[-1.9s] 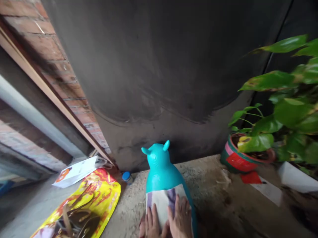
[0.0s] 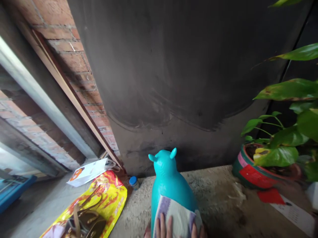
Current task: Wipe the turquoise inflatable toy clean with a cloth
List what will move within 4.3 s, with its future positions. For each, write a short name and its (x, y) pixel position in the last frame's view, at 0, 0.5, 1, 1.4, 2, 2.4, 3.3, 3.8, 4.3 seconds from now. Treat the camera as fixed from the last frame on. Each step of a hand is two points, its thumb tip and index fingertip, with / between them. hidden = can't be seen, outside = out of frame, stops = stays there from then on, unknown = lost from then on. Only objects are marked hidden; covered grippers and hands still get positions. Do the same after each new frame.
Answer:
white cloth with purple stripes: (176, 219) (169, 199) (173, 214) (163, 181) (164, 181) (165, 176) (177, 222) (171, 203) (174, 219)
right hand: (185, 227)/(192, 212) (172, 190)/(180, 180) (177, 219)/(186, 205) (160, 177)/(161, 165) (164, 179)/(170, 167) (167, 173)/(175, 162) unknown

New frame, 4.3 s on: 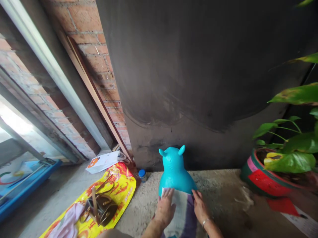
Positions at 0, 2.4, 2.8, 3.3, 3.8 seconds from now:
white cloth with purple stripes: (180, 212) (176, 210) (179, 211) (176, 195) (178, 204)
right hand: (199, 199)/(193, 191) (186, 201)/(186, 189) (186, 216)/(189, 202) (180, 190)/(180, 179) (183, 220)/(176, 207)

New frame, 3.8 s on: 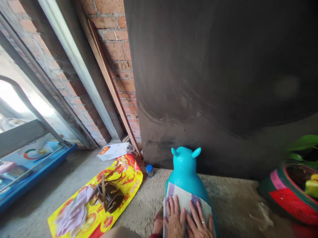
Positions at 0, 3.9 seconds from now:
left hand: (181, 210)/(174, 197) (188, 218)/(183, 198)
right hand: (191, 225)/(183, 210) (195, 198)/(199, 189)

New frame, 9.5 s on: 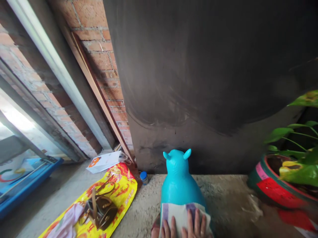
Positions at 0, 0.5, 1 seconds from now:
white cloth with purple stripes: (182, 219) (180, 201) (182, 207)
right hand: (185, 220)/(187, 207) (180, 207)/(182, 193) (187, 204)/(190, 190)

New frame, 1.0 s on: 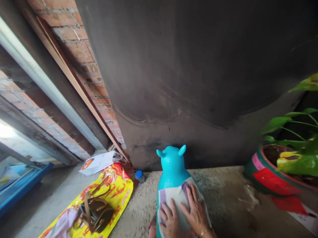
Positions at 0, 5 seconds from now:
white cloth with purple stripes: (179, 206) (172, 169)
right hand: (183, 202)/(187, 188) (178, 168)/(182, 159)

